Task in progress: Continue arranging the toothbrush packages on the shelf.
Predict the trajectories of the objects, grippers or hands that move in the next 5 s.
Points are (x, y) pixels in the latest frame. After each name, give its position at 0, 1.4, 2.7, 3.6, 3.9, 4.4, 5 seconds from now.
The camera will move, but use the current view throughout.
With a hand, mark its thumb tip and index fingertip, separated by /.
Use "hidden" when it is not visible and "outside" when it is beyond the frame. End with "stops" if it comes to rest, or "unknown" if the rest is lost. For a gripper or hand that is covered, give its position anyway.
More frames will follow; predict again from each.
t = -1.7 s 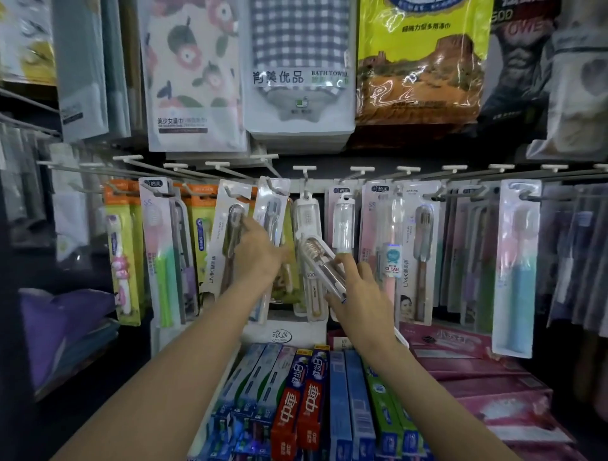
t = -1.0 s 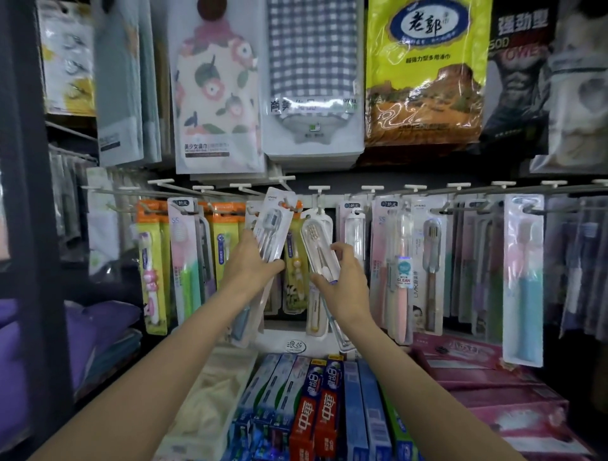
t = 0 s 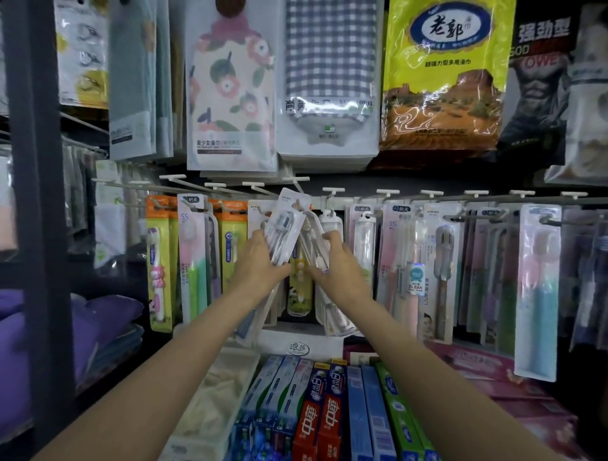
white toothbrush package with blue-gray brush: (275, 249) (289, 247) (276, 248) (266, 249) (269, 251) (265, 244) (268, 248)
clear toothbrush package with blue label: hidden hidden (314, 382) (316, 278) (321, 277) (313, 281) (327, 272)
left hand: (290, 263)/(276, 242) (300, 296)/(275, 264) (274, 302)/(251, 256) (260, 299)/(253, 259) (266, 301)/(255, 261) (248, 294)/(241, 258) (259, 297)/(250, 263)
right hand: (306, 264)/(319, 237) (294, 273)/(294, 260) (292, 375)/(289, 350) (300, 261)/(327, 228) (304, 261)/(330, 227) (298, 268)/(327, 233) (305, 259)/(319, 217)

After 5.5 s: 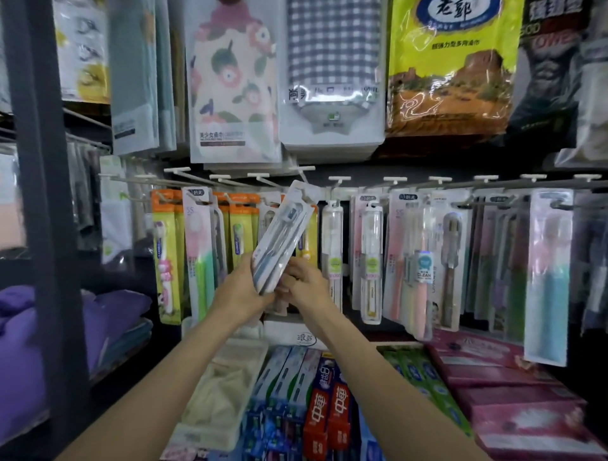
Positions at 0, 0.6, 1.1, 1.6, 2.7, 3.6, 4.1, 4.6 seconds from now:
white toothbrush package with blue-gray brush: (278, 245) (274, 235) (284, 243) (286, 246) (299, 240) (302, 243) (296, 238) (286, 237)
yellow children's toothbrush package: (309, 242) (301, 253) (304, 261) (342, 275) (257, 247) (241, 254) stops
left hand: (278, 295)/(261, 260) (261, 282)/(243, 252) (284, 292)/(260, 259) (290, 293)/(259, 253) (198, 288)/(197, 249) (315, 275)/(278, 247) (301, 278)/(274, 252) (280, 276)/(259, 249)
right hand: (281, 277)/(272, 259) (308, 268)/(321, 257) (317, 279)/(313, 276) (367, 289)/(358, 277) (282, 263)/(274, 249) (328, 269)/(320, 254) (310, 262)/(307, 253) (299, 267)/(299, 256)

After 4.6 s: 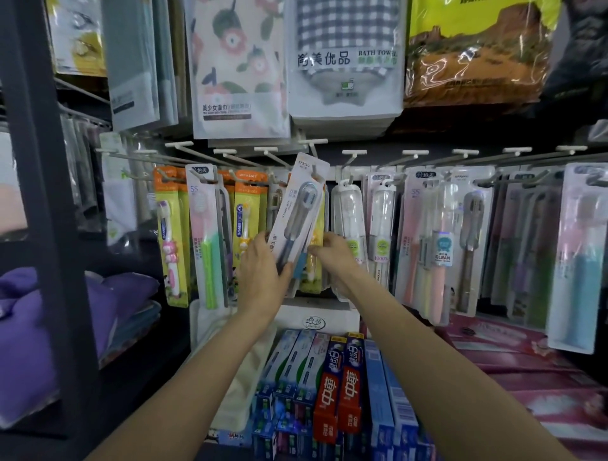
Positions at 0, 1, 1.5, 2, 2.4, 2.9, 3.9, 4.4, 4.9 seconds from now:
white toothbrush package with blue-gray brush: (295, 219) (306, 231) (313, 236) stops
yellow children's toothbrush package: (314, 242) (365, 251) (267, 236) (240, 229) (245, 238) stops
pink and green toothbrush package: (206, 238) (206, 238) (206, 238) (206, 238) (209, 239) (234, 214) (520, 315) outside outside
left hand: (289, 259)/(267, 231) (305, 274)/(272, 236) (170, 254)/(153, 224) (178, 269)/(151, 243) (171, 278)/(149, 257) (158, 277)/(143, 249) (455, 261)/(461, 270) (533, 272)/(544, 265) (599, 294)/(598, 262)
right hand: (309, 250)/(309, 239) (378, 275)/(376, 236) (271, 244)/(266, 215) (213, 251)/(224, 238) (210, 259)/(222, 253) (257, 217)/(242, 189) (487, 322)/(476, 277) outside outside

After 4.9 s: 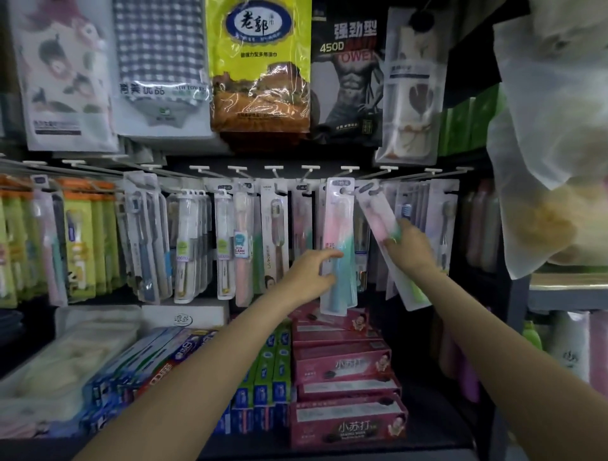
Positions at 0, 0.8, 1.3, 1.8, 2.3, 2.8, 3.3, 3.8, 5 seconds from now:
pink and green toothbrush package: (392, 245) (356, 230) (357, 229) (378, 243) (382, 219) stops
pink and teal toothbrush package: (337, 245) (331, 232) (291, 319) (300, 287) (344, 251) (344, 252) (347, 250) (361, 254) hidden
left hand: (336, 273)/(345, 251) (354, 269)/(316, 233) (346, 273)/(329, 248) (338, 231)/(314, 226) (353, 210)/(322, 195) (360, 207)/(317, 176) (360, 205)/(316, 175) (361, 200)/(317, 186) (286, 402)/(289, 376)
right hand: (387, 237)/(393, 225) (346, 257)/(339, 265) (340, 256)/(333, 252) (378, 252)/(385, 246) (337, 245)/(346, 220) (337, 249)/(343, 228) (345, 244)/(346, 223) (352, 237)/(351, 218) (325, 406)/(325, 394)

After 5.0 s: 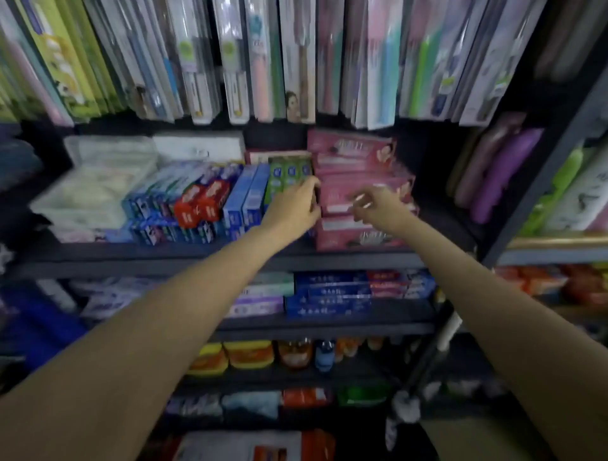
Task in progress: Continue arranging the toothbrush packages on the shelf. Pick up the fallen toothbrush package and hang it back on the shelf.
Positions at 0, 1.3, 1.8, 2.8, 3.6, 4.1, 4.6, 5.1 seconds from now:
pink and teal toothbrush package: hidden outside outside (359, 115) (434, 36) (412, 31) (385, 24) (385, 24)
left hand: (315, 206)/(317, 186) outside outside (318, 61)/(328, 43) (349, 48)/(354, 34) (309, 65)/(315, 59) (270, 82)/(276, 76) (190, 88)/(193, 83)
right hand: (351, 210)/(350, 203) outside outside (356, 151)/(351, 109) (425, 37)/(428, 15) (409, 16)/(412, 7) (394, 42)/outside (271, 47)/(284, 18)

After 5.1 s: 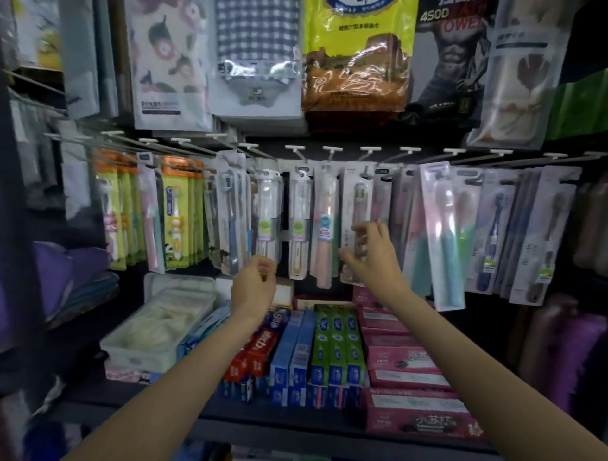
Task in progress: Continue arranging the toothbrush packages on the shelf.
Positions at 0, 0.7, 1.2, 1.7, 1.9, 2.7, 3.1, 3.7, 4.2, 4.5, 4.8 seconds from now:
clear toothbrush case with green label: (299, 225) (299, 225) (298, 224) (288, 235) (297, 234) (270, 227) (258, 225) (250, 225) stops
pink and teal toothbrush package with pink brush: hidden hidden hidden (171, 180) (171, 180) (171, 180) (171, 180) (237, 195) (197, 201) (204, 203) (214, 202)
left hand: (268, 267)/(272, 263) (237, 249)/(244, 235) (243, 235)/(215, 219) (233, 238)/(222, 230) (232, 238)/(220, 233) (220, 239)/(213, 240) (221, 240)/(211, 240) (222, 240)/(215, 233) (219, 242)/(212, 236) (226, 244)/(212, 225) (216, 242)/(204, 227)
right hand: (340, 247)/(351, 228) (325, 217)/(340, 195) (289, 235)/(316, 218) (276, 236)/(299, 229) (286, 242)/(303, 223) (269, 234)/(283, 199) (252, 231)/(274, 205) (288, 246)/(308, 235) (290, 242)/(302, 227) (320, 234)/(322, 208) (331, 229)/(329, 202)

